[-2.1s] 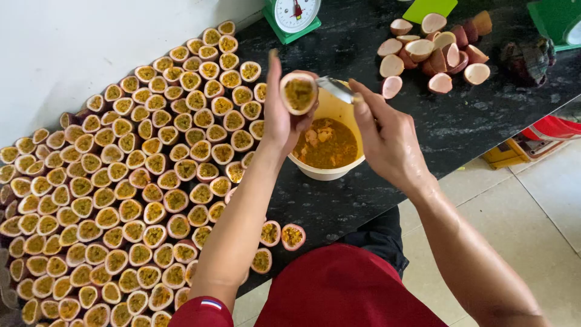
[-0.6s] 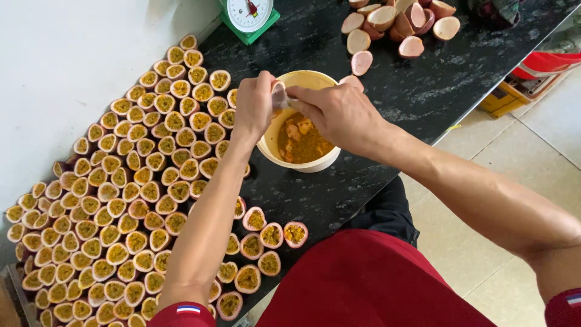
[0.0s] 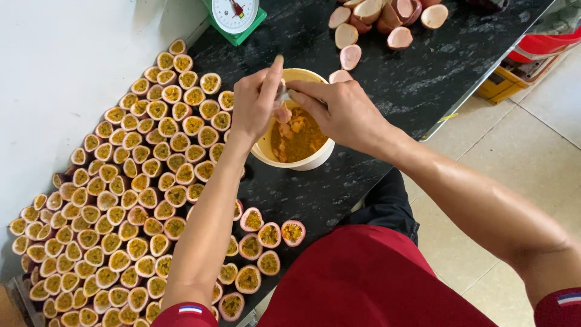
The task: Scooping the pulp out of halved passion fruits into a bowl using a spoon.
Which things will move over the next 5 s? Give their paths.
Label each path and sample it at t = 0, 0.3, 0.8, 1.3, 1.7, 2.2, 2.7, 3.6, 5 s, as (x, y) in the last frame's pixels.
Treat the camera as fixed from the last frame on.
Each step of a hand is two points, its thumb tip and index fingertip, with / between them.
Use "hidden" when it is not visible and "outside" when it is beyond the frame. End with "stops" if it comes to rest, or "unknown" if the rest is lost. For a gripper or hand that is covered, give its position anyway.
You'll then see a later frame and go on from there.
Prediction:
metal spoon: (283, 94) (286, 117) (284, 73) (379, 47) (377, 44) (348, 47) (278, 71) (272, 89) (285, 94)
passion fruit half: (275, 94) (272, 83) (278, 115) (341, 62) (357, 66) (343, 58) stops
passion fruit half: (292, 232) (292, 232) (292, 232) (279, 233) (279, 216) (248, 123) (258, 79) (270, 87) (277, 93)
left hand: (275, 65)/(275, 99) (268, 64)/(271, 90) (258, 87)/(276, 73) (290, 242)/(278, 213) (290, 234)/(284, 206) (251, 102)/(256, 107) (238, 53)/(272, 70) (261, 66)/(282, 83) (274, 75)/(279, 94)
right hand: (298, 100)/(291, 86) (304, 116)/(302, 119) (283, 106)/(287, 93) (352, 57)/(364, 64) (370, 69)/(380, 74) (344, 62)/(344, 66) (297, 78)/(292, 57) (287, 90)/(275, 75) (298, 108)/(285, 98)

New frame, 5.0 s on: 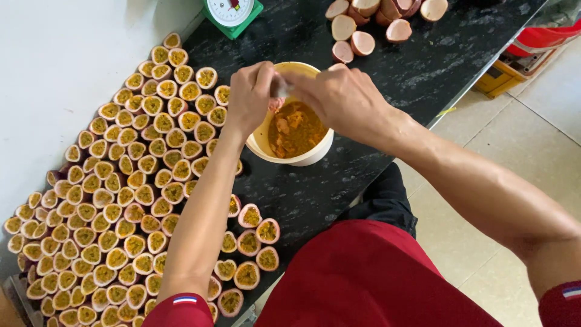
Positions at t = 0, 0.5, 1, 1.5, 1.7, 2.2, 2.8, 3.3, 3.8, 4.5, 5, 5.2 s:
metal spoon: (281, 88) (291, 106) (284, 57) (292, 57) (306, 44) (385, 69) (363, 36) (261, 77) (260, 78) (275, 93) (278, 93) (283, 98)
passion fruit half: (274, 86) (269, 76) (282, 97) (295, 93) (304, 83) (370, 88) (347, 50) (354, 56) stops
passion fruit half: (237, 167) (237, 167) (237, 167) (237, 167) (237, 167) (239, 163) (196, 121) (247, 80) (254, 84) (272, 88) stops
left hand: (270, 69)/(276, 88) (260, 57)/(272, 69) (265, 67)/(271, 52) (282, 141)/(284, 107) (218, 108)/(218, 105) (253, 172)/(228, 167) (188, 130)/(207, 110) (222, 60)/(255, 70) (243, 58)/(260, 79) (262, 65)/(275, 92) (261, 70)/(273, 98) (262, 68)/(268, 94)
right hand: (295, 102)/(282, 92) (307, 105)/(303, 103) (287, 83)/(287, 68) (297, 85)/(305, 73) (307, 78)/(315, 66) (379, 87)/(393, 90) (358, 50)/(361, 58) (287, 89)/(279, 62) (281, 89)/(270, 65) (293, 102)/(279, 82) (300, 107)/(280, 81) (295, 98)/(286, 87)

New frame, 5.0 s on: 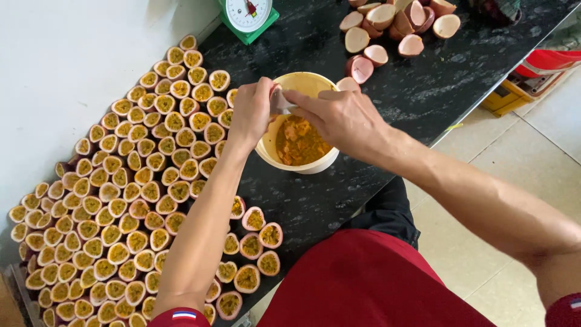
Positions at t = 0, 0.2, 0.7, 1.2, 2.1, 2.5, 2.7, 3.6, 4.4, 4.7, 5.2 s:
metal spoon: (281, 103) (287, 108) (289, 115) (295, 113) (293, 90) (289, 67) (288, 63) (386, 66) (369, 48) (283, 94) (267, 97)
passion fruit half: (276, 98) (277, 96) (279, 96) (272, 94) (262, 87) (266, 96) (275, 99) (362, 89) (367, 57) stops
passion fruit half: (228, 136) (228, 136) (228, 136) (228, 136) (228, 136) (228, 136) (228, 136) (228, 136) (214, 112) (246, 102) (262, 102)
left hand: (267, 79)/(278, 107) (268, 78)/(273, 103) (270, 74)/(279, 97) (259, 73)/(276, 83) (245, 82)/(261, 71) (241, 75)/(266, 54) (251, 78)/(272, 59) (254, 146)/(226, 134) (185, 104)/(234, 93) (221, 79)/(269, 97) (251, 77)/(275, 97)
right hand: (303, 117)/(284, 91) (299, 108)/(290, 97) (308, 113)/(299, 100) (313, 122)/(305, 110) (293, 121)/(294, 129) (283, 95)/(287, 84) (282, 97)/(288, 89) (370, 88)/(379, 93) (382, 61)/(372, 63) (308, 105)/(300, 77) (289, 107)/(282, 86)

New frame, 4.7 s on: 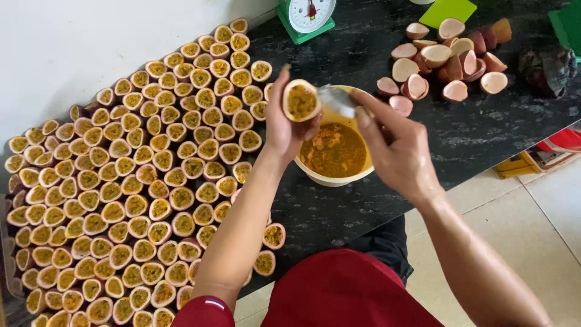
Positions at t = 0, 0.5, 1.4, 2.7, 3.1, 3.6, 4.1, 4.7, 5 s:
metal spoon: (339, 101) (325, 101) (331, 114) (342, 123) (361, 107) (348, 97) (355, 76) (379, 75) (374, 83)
passion fruit half: (300, 100) (314, 103) (320, 111) (329, 109) (326, 110) (327, 104) (319, 107) (344, 113) (353, 109)
left hand: (279, 71)/(320, 100) (307, 76)/(324, 102) (318, 88)/(317, 115) (332, 100)/(332, 106) (326, 94)/(328, 99) (322, 95)/(325, 92) (301, 72)/(330, 71) (282, 72)/(304, 76) (285, 100)/(268, 84)
right hand: (361, 118)/(360, 89) (345, 115)/(342, 93) (356, 138)/(331, 110) (356, 131)/(349, 122) (355, 133)/(354, 122) (331, 128)/(332, 142) (347, 103)/(346, 98) (354, 117)/(362, 112) (367, 112)/(379, 107)

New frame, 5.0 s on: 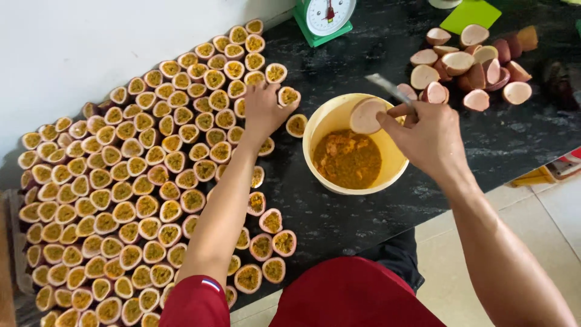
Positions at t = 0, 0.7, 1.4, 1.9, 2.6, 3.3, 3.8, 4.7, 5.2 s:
metal spoon: (390, 89) (472, 81) (350, 95) (336, 96) (341, 113) (342, 120) (342, 119) (355, 129) (392, 106)
passion fruit half: (368, 115) (452, 84) (450, 79) stops
passion fruit half: (289, 96) (292, 80) (317, 97) (319, 100) (334, 110) (336, 114) (338, 112) (357, 118) (354, 115)
left hand: (296, 102)/(279, 85) (305, 87)/(293, 71) (296, 67)/(329, 86) (308, 73)/(330, 89) (333, 84)/(336, 114) (336, 89)/(334, 117) (341, 104)/(327, 106) (354, 99)/(349, 119) (343, 91)/(347, 101)
right hand: (382, 119)/(395, 113) (455, 92)/(456, 110) (371, 113)/(370, 88) (354, 116)/(352, 91) (356, 122)/(348, 103) (365, 138)/(346, 110) (360, 139)/(348, 111) (370, 134)/(360, 130) (375, 135)/(369, 125)

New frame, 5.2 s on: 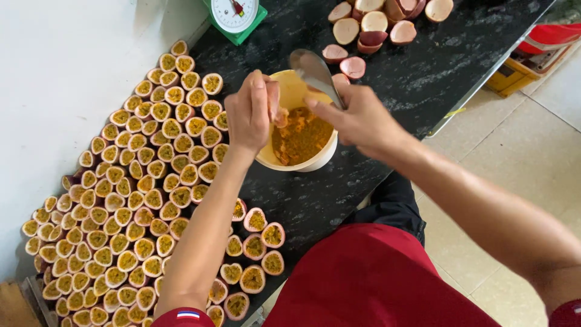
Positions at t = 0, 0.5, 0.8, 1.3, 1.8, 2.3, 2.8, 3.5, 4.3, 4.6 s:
metal spoon: (315, 74) (285, 83) (288, 94) (297, 97) (325, 64) (404, 0) (334, 34) (250, 88) (277, 110) (276, 103)
passion fruit half: (271, 98) (269, 99) (248, 97) (303, 122) (311, 96) (383, 23) (370, 19) stops
passion fruit half: hidden hidden hidden (240, 129) (254, 122) (221, 102) (233, 82) (253, 92) (276, 105) (275, 103)
left hand: (257, 78)/(274, 85) (251, 88)/(267, 88) (219, 84)/(240, 84) (222, 86)/(223, 98) (264, 129)/(251, 111) (231, 91)/(229, 95) (201, 62)/(246, 67) (234, 68)/(256, 87) (270, 82)/(278, 105) (269, 77)/(273, 106)
right hand: (307, 108)/(304, 100) (281, 118)/(283, 125) (293, 124)/(287, 106) (302, 114)/(315, 103) (320, 93)/(332, 84) (387, 18)/(400, 32) (347, 48)/(339, 57) (272, 101)/(265, 77) (293, 116)/(279, 104) (313, 113)/(273, 102)

